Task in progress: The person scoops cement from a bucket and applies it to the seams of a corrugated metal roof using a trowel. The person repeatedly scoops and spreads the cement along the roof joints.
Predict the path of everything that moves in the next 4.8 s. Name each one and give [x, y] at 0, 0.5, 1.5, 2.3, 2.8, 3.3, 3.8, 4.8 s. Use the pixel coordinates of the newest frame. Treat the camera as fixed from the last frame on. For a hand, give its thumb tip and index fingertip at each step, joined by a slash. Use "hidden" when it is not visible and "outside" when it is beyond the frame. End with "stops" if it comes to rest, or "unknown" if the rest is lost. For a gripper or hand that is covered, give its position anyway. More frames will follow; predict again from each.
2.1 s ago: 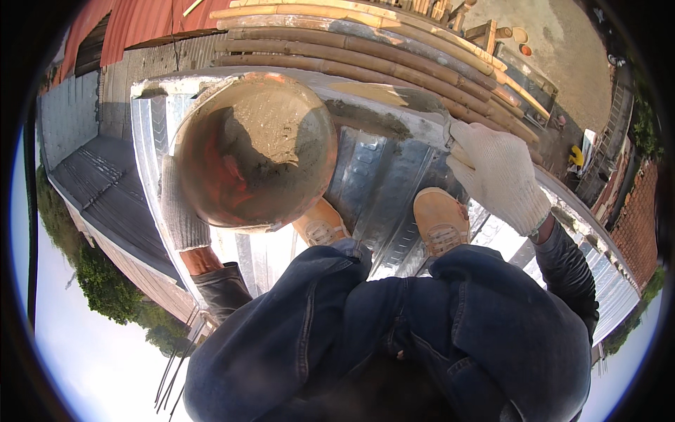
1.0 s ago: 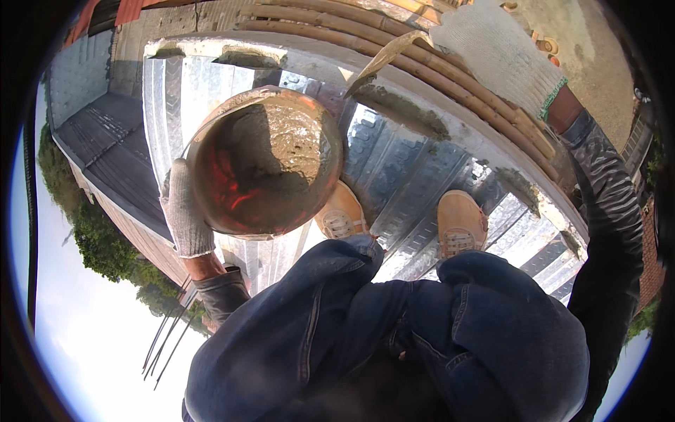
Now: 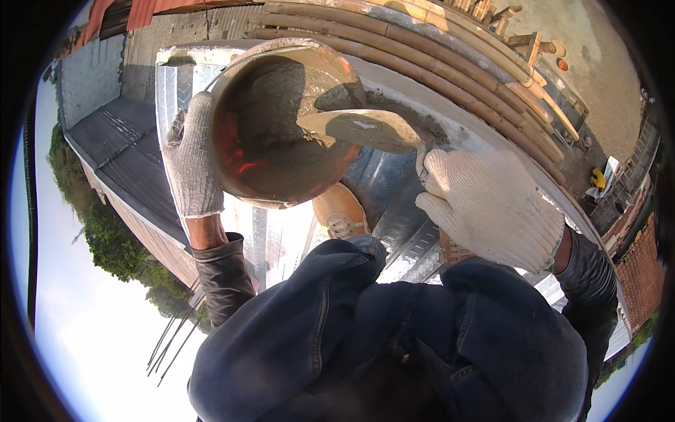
orange cement bucket: [287, 123] [290, 121] [259, 142] [262, 137] [258, 138] [264, 134] stops
metal trowel with wooden handle: [380, 131] [327, 133] [420, 100] [417, 107] [460, 130] [437, 147] [438, 124] [422, 132]
left hand: [199, 103]/[209, 100] [214, 92]/[219, 91] [172, 156]/[189, 142] [174, 147]/[192, 134] [171, 149]/[189, 134] [172, 140]/[189, 127] [170, 140]/[185, 129] [170, 139]/[184, 129]
right hand: [441, 210]/[434, 176] [383, 188]/[347, 165] [470, 188]/[471, 163] [459, 177]/[461, 161] [484, 201]/[492, 191] [478, 209]/[480, 194] [469, 182]/[473, 173] [464, 187]/[465, 178]

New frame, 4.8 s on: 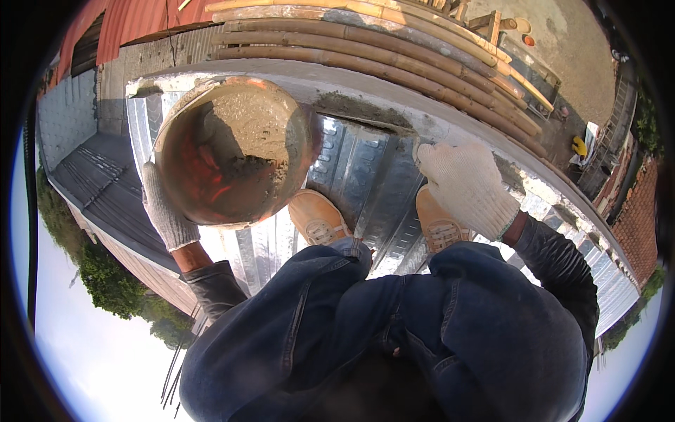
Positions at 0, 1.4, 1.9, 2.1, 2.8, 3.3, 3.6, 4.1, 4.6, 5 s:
orange cement bucket: [234, 151] [241, 140] [243, 137] [245, 138] [243, 142] [243, 139] [252, 134] [252, 139] [250, 143] [243, 141]
metal trowel with wooden handle: [385, 127] [268, 120] [271, 147] [275, 83] [259, 77] [258, 88] [265, 156] [271, 172] [277, 160] [298, 184]
left hand: [146, 172]/[159, 161] [171, 130]/[185, 130] [164, 138]/[175, 133] [166, 134]/[178, 130] [168, 143]/[180, 142] [170, 140]/[181, 136] [178, 138]/[188, 136] [181, 148]/[189, 150] [180, 149]/[187, 149] [160, 155]/[168, 147]
right hand: [436, 174]/[435, 165] [331, 172]/[300, 142] [350, 173]/[330, 160] [322, 132]/[305, 107] [321, 133]/[292, 105] [331, 154]/[307, 132] [329, 182]/[315, 164] [335, 198]/[312, 175] [335, 208]/[320, 174] [367, 221]/[363, 185]

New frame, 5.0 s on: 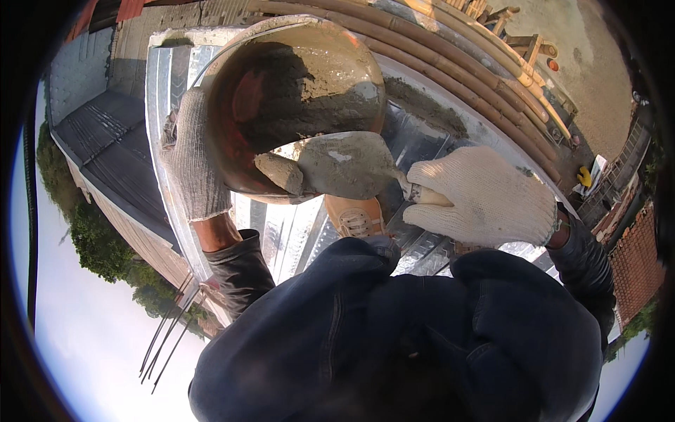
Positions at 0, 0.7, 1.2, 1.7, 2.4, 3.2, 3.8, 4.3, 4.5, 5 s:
orange cement bucket: [293, 108] [266, 126] [266, 125] [269, 123] [269, 123] [305, 107] [304, 103] [279, 114] [280, 109] [260, 114]
metal trowel with wooden handle: [353, 166] [431, 123] [449, 101] [448, 82] [438, 129] [340, 124] [354, 159] [452, 98] [432, 122] [459, 145]
left hand: [193, 104]/[202, 98] [167, 130]/[178, 122] [167, 130]/[177, 120] [172, 125]/[185, 115] [171, 124]/[183, 113] [208, 96]/[218, 95] [205, 98]/[214, 93] [180, 116]/[188, 106] [178, 114]/[187, 103] [177, 113]/[180, 104]
right hand: [424, 219]/[420, 180] [471, 183]/[469, 165] [490, 175]/[490, 157] [496, 127]/[496, 105] [480, 190]/[481, 174] [394, 188]/[380, 158] [439, 212]/[427, 182] [483, 174]/[491, 158] [468, 187]/[465, 173] [482, 214]/[487, 198]

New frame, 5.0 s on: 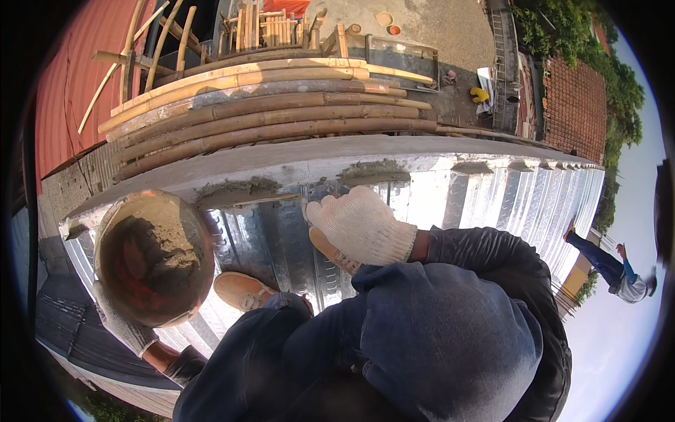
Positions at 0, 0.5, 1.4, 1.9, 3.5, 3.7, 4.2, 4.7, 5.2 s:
orange cement bucket: [154, 258] [148, 252] [139, 260] [153, 232] [150, 242] [149, 246] [149, 245] [136, 249] [138, 250]
metal trowel with wooden handle: [274, 198] [269, 184] [253, 224] [242, 223] [253, 227] stops
left hand: [103, 288]/[102, 279] [101, 278]/[93, 265] [101, 257]/[95, 245] [116, 219]/[109, 207] [108, 227]/[103, 214] [104, 244]/[98, 230] [101, 263]/[95, 250] [89, 269]/[84, 256] [89, 271]/[83, 257]
right hand: [333, 232]/[327, 218] [320, 227]/[318, 212] [302, 261]/[309, 245] [290, 255]/[297, 242] [292, 254]/[298, 239] [296, 260]/[300, 241] [296, 265]/[303, 244] [299, 265]/[302, 246] [301, 268]/[307, 250]

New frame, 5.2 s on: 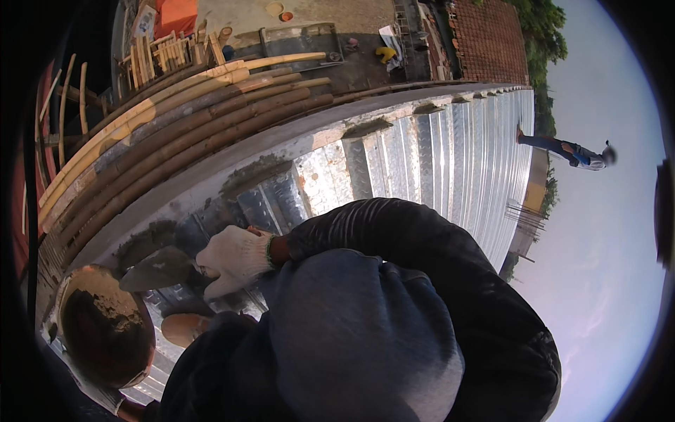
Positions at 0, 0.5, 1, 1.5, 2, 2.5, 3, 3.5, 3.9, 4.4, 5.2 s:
orange cement bucket: [105, 326] [108, 327] [115, 321] [121, 329] [119, 326] [117, 325] [119, 327] [119, 328] [118, 330] [118, 330] [110, 331]
metal trowel with wooden handle: [166, 268] [167, 267] [150, 222] [134, 220] [155, 238] [166, 243] [130, 237] [149, 250] [163, 245] [163, 233] [173, 243]
left hand: [79, 364]/[70, 354] [81, 367]/[71, 357] [80, 361]/[78, 352] [89, 374]/[87, 363] [87, 373]/[84, 361] [82, 365]/[78, 354] [90, 377]/[87, 365] [86, 373]/[84, 360] [84, 373]/[83, 361] [87, 377]/[85, 365] [83, 358]/[77, 351]
right hand: [217, 292]/[219, 271] [215, 292]/[222, 269] [201, 254]/[203, 238] [178, 236]/[175, 218] [200, 240]/[194, 233] [213, 246]/[207, 237] [172, 235]/[169, 228] [195, 247]/[185, 240] [212, 247]/[198, 236] [206, 229]/[201, 222] [226, 259]/[226, 249]

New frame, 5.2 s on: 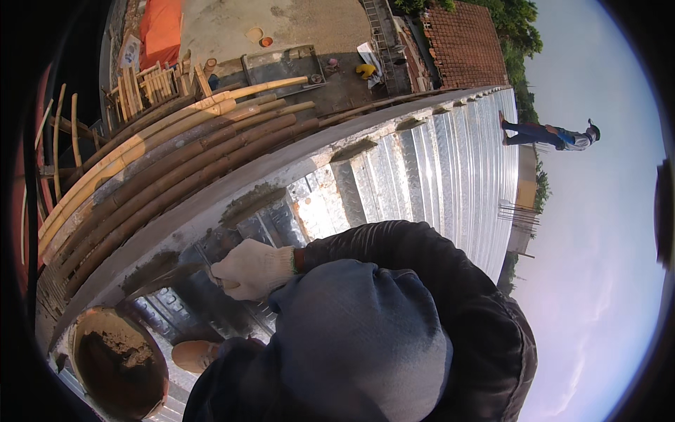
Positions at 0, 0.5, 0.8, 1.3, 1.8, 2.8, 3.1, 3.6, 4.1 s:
orange cement bucket: [118, 364] [119, 366] [124, 356] [129, 366] [129, 368] [140, 365] [146, 367] stops
metal trowel with wooden handle: [177, 275] [175, 277] [174, 249] [173, 255] [176, 264] [139, 255] [111, 268] [117, 253] [145, 255]
left hand: [92, 391]/[86, 384] [94, 396]/[89, 389] [95, 401]/[91, 390] [100, 410]/[97, 400] [98, 411]/[95, 400] outside/[120, 409] outside/[134, 412] outside/[138, 416] outside/[130, 413]
right hand: [230, 288]/[229, 278] [228, 295]/[228, 281] [221, 286]/[227, 267] [216, 261]/[214, 248] [227, 272]/[223, 259] [192, 260]/[169, 246] [123, 215]/[110, 215] [119, 203]/[108, 200] [190, 253]/[180, 246]

